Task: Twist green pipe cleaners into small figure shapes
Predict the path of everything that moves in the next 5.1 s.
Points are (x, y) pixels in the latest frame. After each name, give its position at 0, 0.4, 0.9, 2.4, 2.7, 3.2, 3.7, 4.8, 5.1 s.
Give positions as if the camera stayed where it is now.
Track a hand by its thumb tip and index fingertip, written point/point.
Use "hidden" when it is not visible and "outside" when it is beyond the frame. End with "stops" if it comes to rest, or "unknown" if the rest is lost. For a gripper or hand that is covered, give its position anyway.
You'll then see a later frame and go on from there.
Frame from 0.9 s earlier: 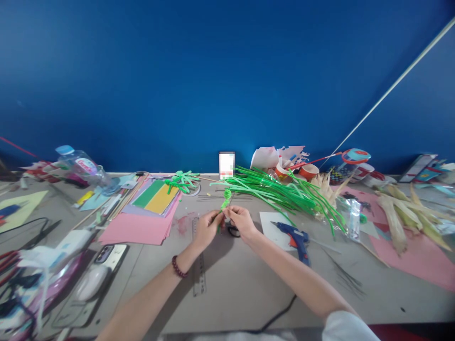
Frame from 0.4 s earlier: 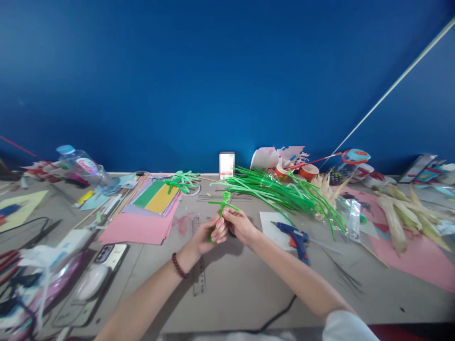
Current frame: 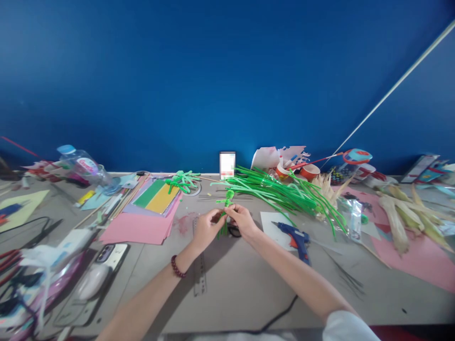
green pipe cleaner figure: (227, 209) (223, 213) (223, 213) (225, 211) (224, 214) (222, 219) (224, 210) stops
left hand: (227, 218)/(227, 214) (225, 215)/(224, 218) (225, 215)/(225, 216) (227, 217)/(226, 214) (226, 215)/(226, 219) (225, 221)/(222, 228) (226, 215)/(225, 218) stops

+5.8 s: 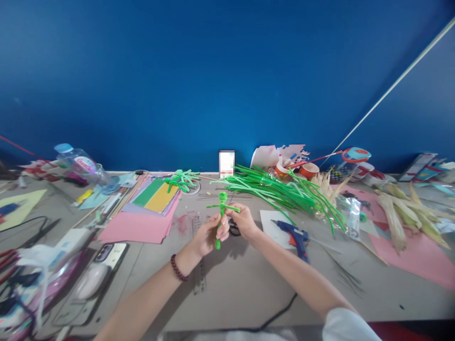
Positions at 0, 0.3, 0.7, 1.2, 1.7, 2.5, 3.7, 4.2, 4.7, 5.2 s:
right hand: (224, 210)/(227, 214) (224, 211)/(226, 214) (227, 206)/(228, 211) (225, 210)/(229, 213) (226, 208)/(225, 210) (223, 209)/(221, 216) (226, 207)/(225, 213) (224, 208)/(218, 217) (229, 218)/(224, 221) (226, 210)/(229, 214)

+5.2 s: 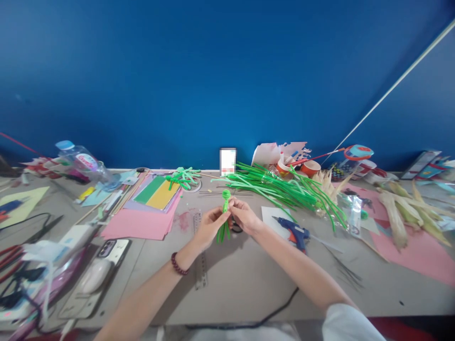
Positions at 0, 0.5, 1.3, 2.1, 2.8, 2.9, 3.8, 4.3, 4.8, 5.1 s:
left hand: (229, 214)/(230, 217) (224, 208)/(228, 212) (228, 210)/(227, 209) (228, 217)/(228, 223) (233, 214)/(234, 214) (233, 214)/(233, 215) (225, 211)/(223, 207) stops
right hand: (228, 207)/(230, 211) (227, 204)/(223, 206) (227, 203)/(227, 210) (226, 208)/(227, 220) (229, 202)/(231, 203) (229, 202)/(231, 203) (225, 205)/(227, 208) stops

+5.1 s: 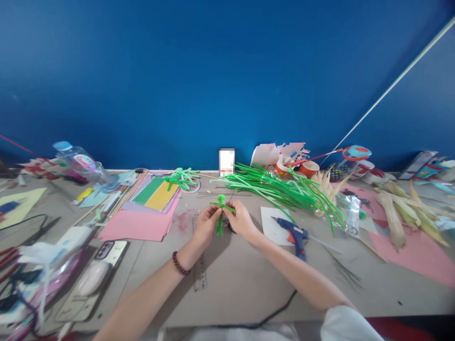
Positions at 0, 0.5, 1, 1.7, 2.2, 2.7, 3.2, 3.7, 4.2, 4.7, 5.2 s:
green pipe cleaner figure: (221, 212) (217, 214) (214, 225) (213, 222) (215, 225) (217, 228) (218, 228) (217, 228) (216, 228) (217, 228) (215, 224)
blue hot glue gun: (296, 233) (296, 233) (296, 233) (296, 236) (270, 237) (253, 243) (253, 244) (252, 242) (252, 241) (252, 244) (257, 252)
left hand: (223, 209)/(220, 209) (218, 210)/(216, 210) (212, 223)/(212, 224) (213, 224)/(211, 221) (216, 226)/(212, 223) (219, 228)/(214, 225) (219, 229)/(215, 225) (216, 227)/(214, 224) (217, 227)/(215, 224) (217, 228)/(214, 225) (216, 224)/(212, 220)
right hand: (225, 208)/(225, 210) (261, 219)/(264, 227) (295, 250)/(309, 269) (290, 247)/(291, 252) (260, 255)/(258, 248) (245, 251)/(240, 252) (243, 253)/(238, 254) (246, 252)/(244, 262) (247, 250)/(247, 262) (243, 254)/(239, 259) (244, 260)/(240, 261)

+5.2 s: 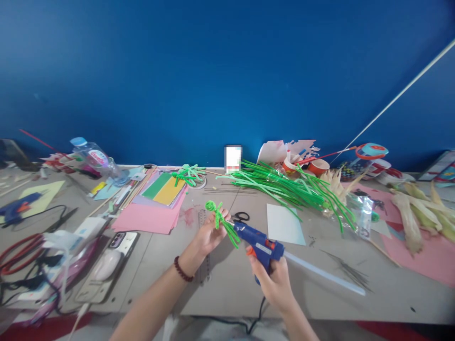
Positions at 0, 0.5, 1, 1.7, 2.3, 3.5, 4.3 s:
blue hot glue gun: (262, 249) (258, 243) (268, 240) (296, 228) (286, 228) stops
right hand: (249, 256)/(245, 257) (250, 252)/(246, 258) (259, 248)/(252, 248) (290, 228)/(289, 244) (277, 226)/(285, 240) (226, 215)/(225, 216) (225, 215)/(228, 213)

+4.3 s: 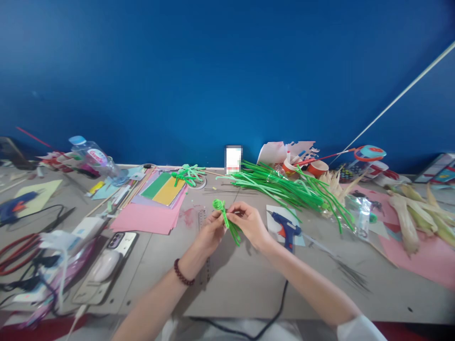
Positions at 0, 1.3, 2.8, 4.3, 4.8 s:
green pipe cleaner figure: (227, 218) (226, 217) (232, 216) (241, 209) (242, 214)
left hand: (226, 217)/(223, 213) (226, 214)/(225, 211) (236, 211)/(237, 213) (243, 208)/(242, 207) (243, 209)/(247, 211)
right hand: (226, 215)/(229, 214) (231, 214)/(227, 213) (237, 207)/(236, 209) (246, 195)/(244, 192) (246, 197)/(243, 194)

